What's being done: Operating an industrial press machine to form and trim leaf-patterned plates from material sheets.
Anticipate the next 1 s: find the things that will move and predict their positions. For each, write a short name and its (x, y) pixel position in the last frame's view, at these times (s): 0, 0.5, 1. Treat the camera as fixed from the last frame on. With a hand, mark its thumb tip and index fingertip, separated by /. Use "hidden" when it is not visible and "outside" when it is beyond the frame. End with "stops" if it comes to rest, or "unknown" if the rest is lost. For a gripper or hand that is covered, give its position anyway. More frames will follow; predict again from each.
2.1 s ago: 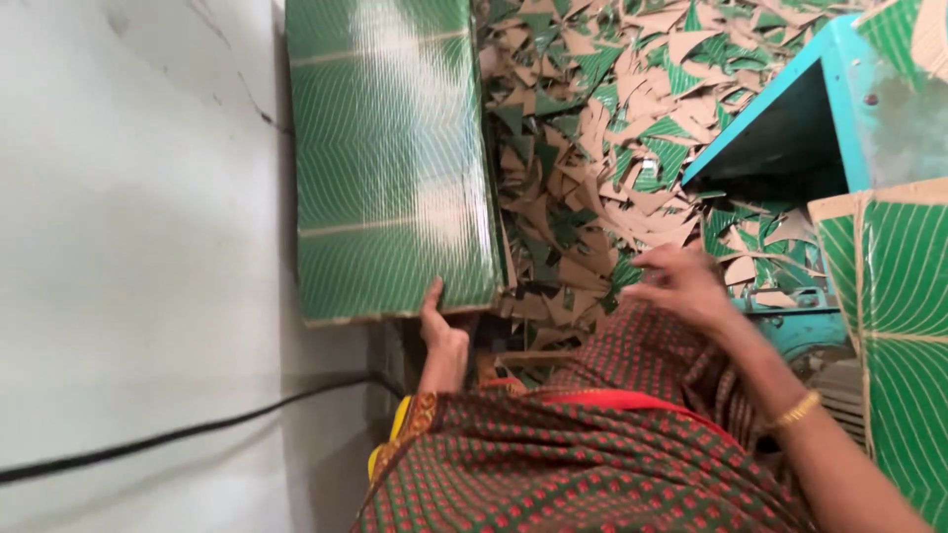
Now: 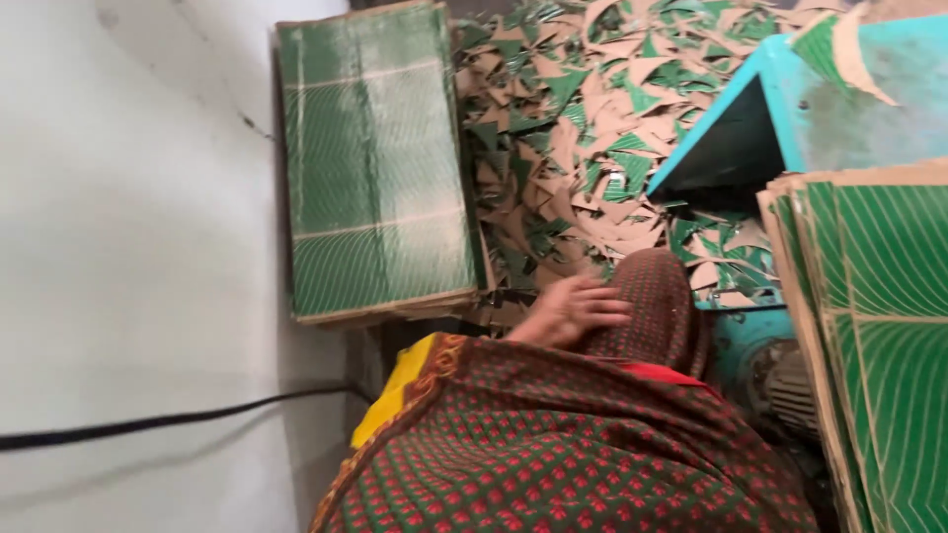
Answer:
second bundle of green leaf-patterned sheets: (378, 163) (363, 173) (343, 154)
left hand: (595, 273)/(603, 287) (393, 282)/(417, 297) (392, 272)/(404, 272)

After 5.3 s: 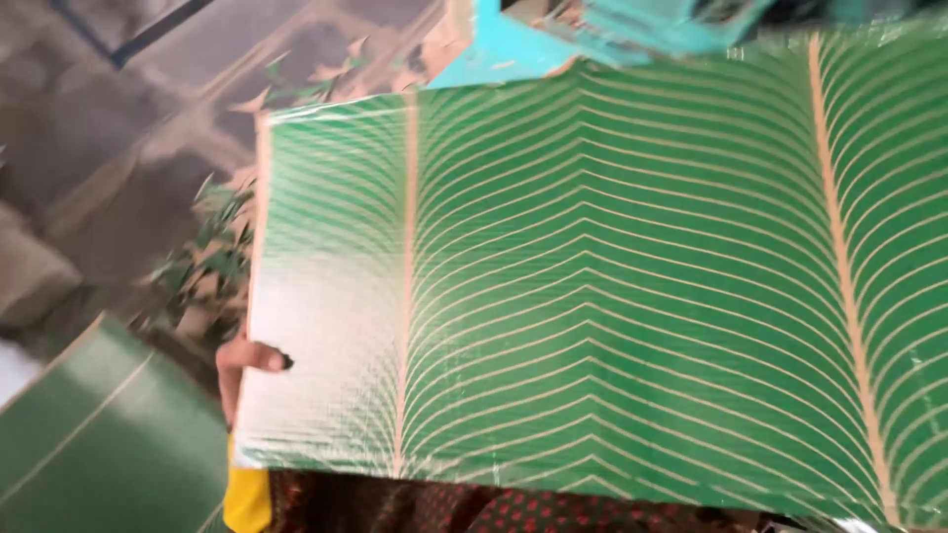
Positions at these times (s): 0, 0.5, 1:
second bundle of green leaf-patterned sheets: (590, 289) (679, 269) (684, 264)
left hand: (328, 332)/(314, 304) (553, 24)/outside outside

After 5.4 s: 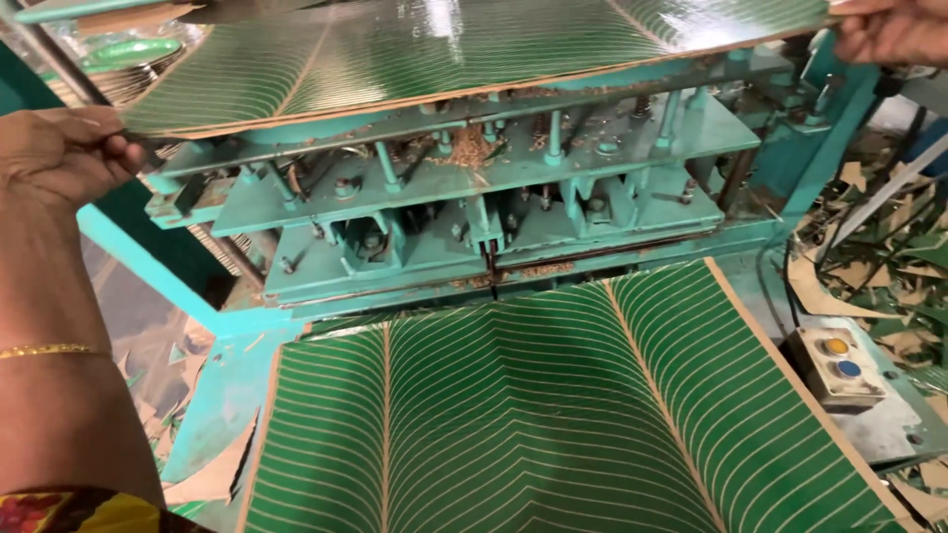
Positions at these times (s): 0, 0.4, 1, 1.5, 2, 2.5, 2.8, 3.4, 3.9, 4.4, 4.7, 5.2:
green leaf-patterned sheet: (459, 52) (454, 47) (468, 24) (424, 35) (369, 50) (299, 69) (299, 69) hidden hidden hidden hidden hidden
right hand: (835, 1)/(852, 5) outside/(815, 9) (814, 11)/(821, 30) (802, 165)/(805, 169) (785, 366)/(807, 337) (792, 374)/(807, 350) (789, 386)/(806, 351) (794, 394)/(809, 361) (794, 365)/(801, 354) (794, 392)/(805, 362) (827, 437)/(821, 441) (785, 470)/(797, 453)

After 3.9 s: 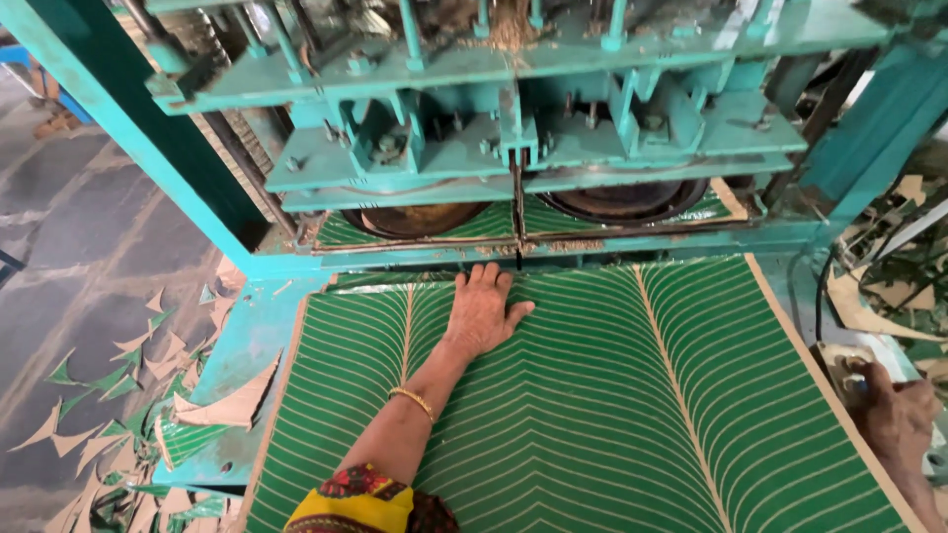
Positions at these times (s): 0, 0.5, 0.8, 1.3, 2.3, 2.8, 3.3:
green sheet trimming scrap: (481, 225) (481, 225) (481, 225) (481, 225) (481, 225) (360, 236) (221, 320)
left hand: (531, 303)/(507, 278) (537, 303)/(513, 277) (604, 277)/(619, 242) (623, 235)/(615, 193) (673, 218)/(672, 215) (492, 249)/(491, 228) (286, 348)/(259, 334)
right hand: (861, 388)/(871, 377) (860, 417)/(876, 386) (899, 468)/(890, 472) (848, 496)/(862, 481) (846, 499)/(875, 489) (852, 482)/(859, 482) (858, 471)/(881, 475)

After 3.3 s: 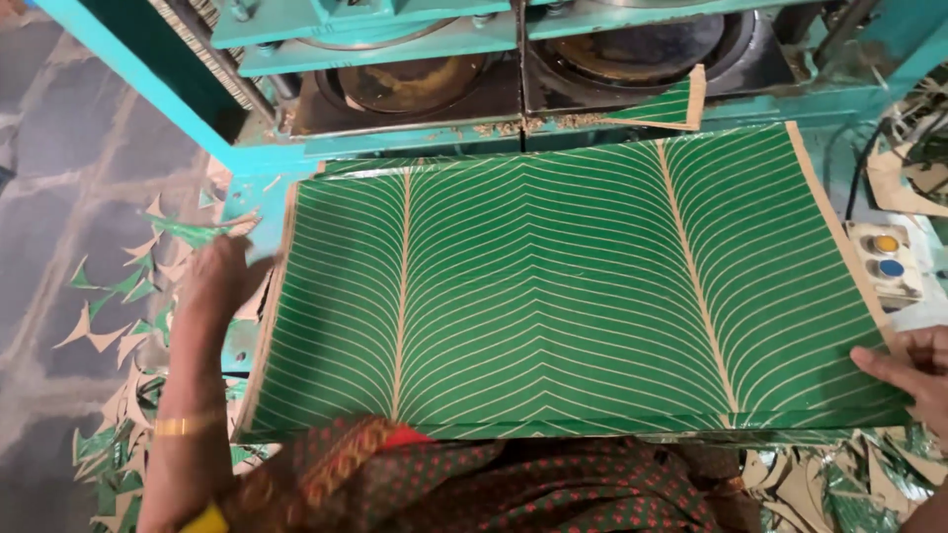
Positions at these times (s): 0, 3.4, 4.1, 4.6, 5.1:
green leaf-patterned sheet: hidden (554, 162) (533, 123) (546, 125) (539, 119)
left hand: (278, 260)/(247, 247) (280, 214)/(280, 218) (287, 150)/(287, 150) (288, 146)/(287, 148) (304, 156)/(297, 146)
right hand: (854, 359)/(875, 362) (838, 202)/(836, 216) (815, 116)/(810, 113) (811, 121)/(820, 116) (824, 115)/(822, 111)

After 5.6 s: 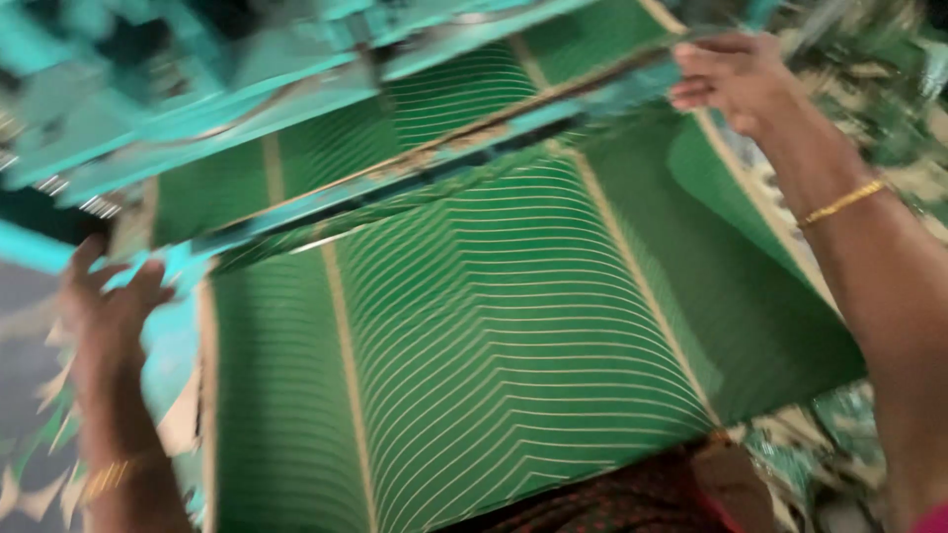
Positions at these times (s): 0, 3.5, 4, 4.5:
green leaf-patterned sheet: hidden (501, 278) (519, 238) (509, 247)
left hand: (155, 266)/(91, 244) (205, 409)/(186, 410) (213, 392)/(170, 376) outside

